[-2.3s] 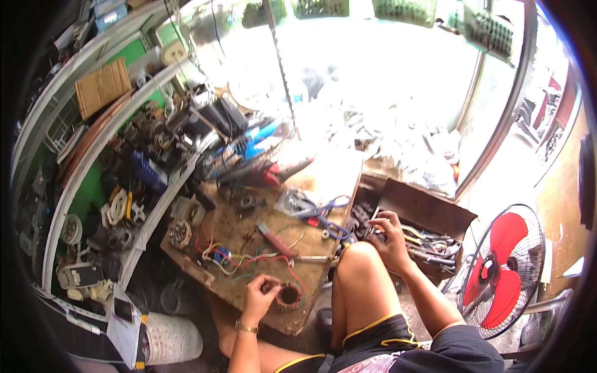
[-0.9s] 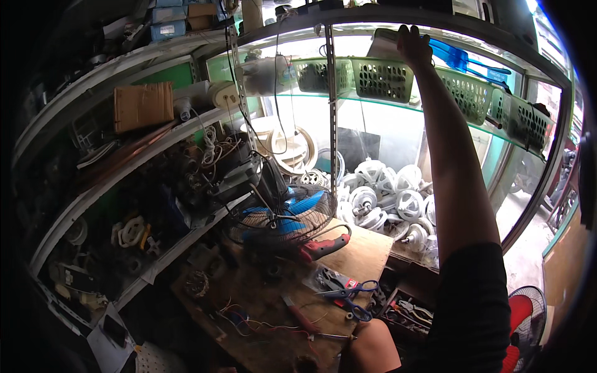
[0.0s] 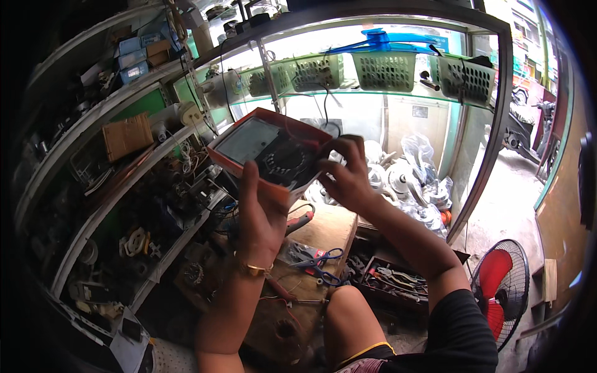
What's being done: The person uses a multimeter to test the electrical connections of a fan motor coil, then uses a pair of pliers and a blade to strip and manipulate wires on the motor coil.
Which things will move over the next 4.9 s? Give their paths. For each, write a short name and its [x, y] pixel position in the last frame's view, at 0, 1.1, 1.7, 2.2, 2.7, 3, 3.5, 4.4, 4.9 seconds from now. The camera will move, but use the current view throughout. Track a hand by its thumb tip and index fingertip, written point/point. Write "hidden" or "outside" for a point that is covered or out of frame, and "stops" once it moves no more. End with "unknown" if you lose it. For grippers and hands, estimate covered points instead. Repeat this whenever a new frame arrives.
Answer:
orange analog multimeter with test leads: [271, 154] [174, 260] [187, 257] [226, 325] [246, 328] [245, 326] [240, 325] stops
left hand: [248, 173]/[268, 156] [150, 294]/[155, 272] [164, 283]/[170, 260] [220, 343]/[220, 335] [241, 341]/[230, 330] [236, 336]/[216, 327] [280, 328]/[269, 325] [275, 327]/[272, 326] [274, 327]/[270, 326]
right hand: [316, 172]/[315, 161] [274, 84]/[276, 64] unknown

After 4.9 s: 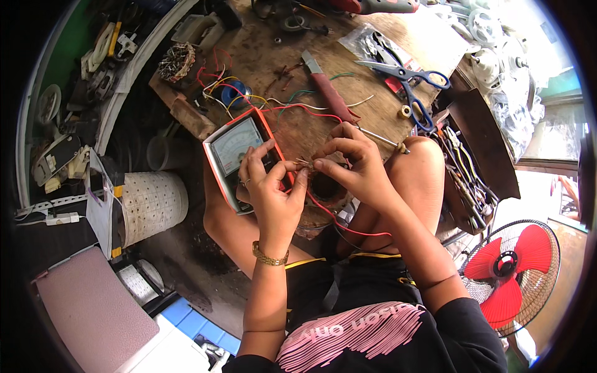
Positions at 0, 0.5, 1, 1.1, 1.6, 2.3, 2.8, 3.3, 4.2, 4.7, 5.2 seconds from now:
red-handled utility knife: [328, 90] [328, 90] [328, 90] [328, 90] [328, 90] [328, 90] [328, 90] [328, 90] [328, 90] [328, 90] [320, 76]
left hand: [304, 171]/[298, 166] [298, 182]/[293, 180] [291, 190]/[286, 188] [289, 189]/[283, 185] [310, 189]/[305, 174] [308, 194]/[304, 185] [298, 182]/[292, 177] [305, 195]/[300, 191] [306, 178]/[297, 171] [306, 166]/[299, 167] [308, 151]/[303, 152]
right hand: [316, 166]/[320, 152] [332, 184]/[334, 174] [339, 197]/[339, 189] [340, 196]/[341, 187] [341, 200]/[342, 192] [334, 185]/[332, 172] [331, 165]/[331, 158] [334, 167]/[334, 162] [341, 197]/[322, 185] [341, 197]/[323, 186] [314, 82]/[328, 48]

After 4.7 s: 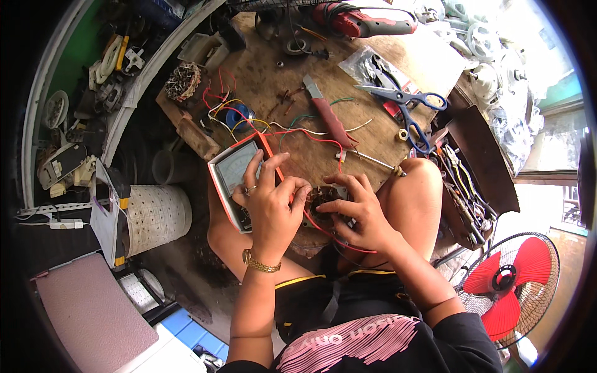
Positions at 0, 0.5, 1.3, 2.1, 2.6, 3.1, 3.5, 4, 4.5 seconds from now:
red-handled utility knife: [328, 114] [322, 99] [351, 158] [355, 163] [347, 183] [345, 182] [348, 181] [350, 164] [342, 166]
left hand: [306, 189]/[300, 189] [308, 174]/[303, 175] [314, 188]/[307, 187] [318, 185]/[314, 184] stops
right hand: [339, 218]/[322, 207] [316, 105]/[329, 71] [335, 173]/[333, 151] [335, 166]/[343, 152] [332, 190]/[333, 171] [330, 192]/[330, 174] [336, 189]/[335, 175] [335, 177]/[333, 165] [331, 173]/[327, 157]

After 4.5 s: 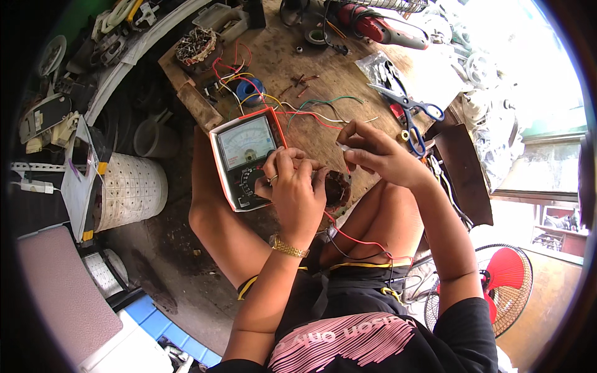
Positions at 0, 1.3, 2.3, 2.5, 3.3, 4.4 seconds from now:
red-handled utility knife: [355, 152] [344, 151] [350, 149] [340, 162] [345, 153] [399, 196]
right hand: [344, 157]/[339, 143] [334, 146]/[327, 137] [335, 156]/[335, 141] [329, 170]/[327, 153] [332, 159]/[332, 145] [379, 157]/[374, 123]

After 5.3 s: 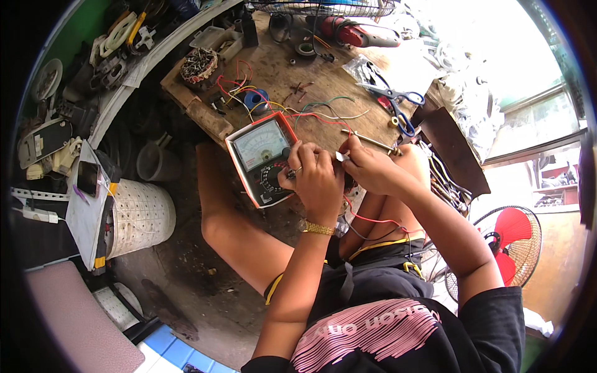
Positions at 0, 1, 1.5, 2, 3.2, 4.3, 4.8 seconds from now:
red-handled utility knife: [351, 161] [349, 154] [357, 149] [341, 149] [341, 151] [358, 168] [351, 159]
fan motor coil with copper windings: [347, 182] [343, 175] [339, 174] [336, 173] [339, 176] stops
left hand: [336, 162]/[329, 162] [328, 160]/[323, 157] [330, 158]/[324, 160] [324, 159]/[317, 158] [319, 164]/[315, 155] [335, 162]/[330, 162] [335, 163]/[330, 163]
right hand: [343, 160]/[347, 151] [343, 160]/[340, 148] [351, 154]/[339, 144] [338, 161]/[329, 154] [335, 159]/[343, 151] [348, 168]/[348, 145] [340, 163]/[342, 153]

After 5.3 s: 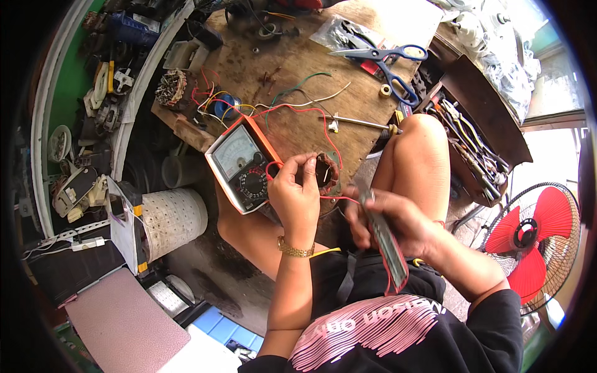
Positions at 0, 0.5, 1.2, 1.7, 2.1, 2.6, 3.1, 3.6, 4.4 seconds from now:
red-handled utility knife: [384, 239] [335, 160] [336, 161] [349, 170] [384, 81] [322, 149] [328, 154] [323, 155] [321, 155]
right hand: [371, 191]/[343, 185] [325, 163]/[318, 141] [329, 168]/[317, 148] [322, 165]/[319, 151] [363, 96]/[373, 75] [323, 159]/[322, 143] [320, 158]/[318, 136] [313, 162]/[314, 150] [315, 159]/[314, 147]

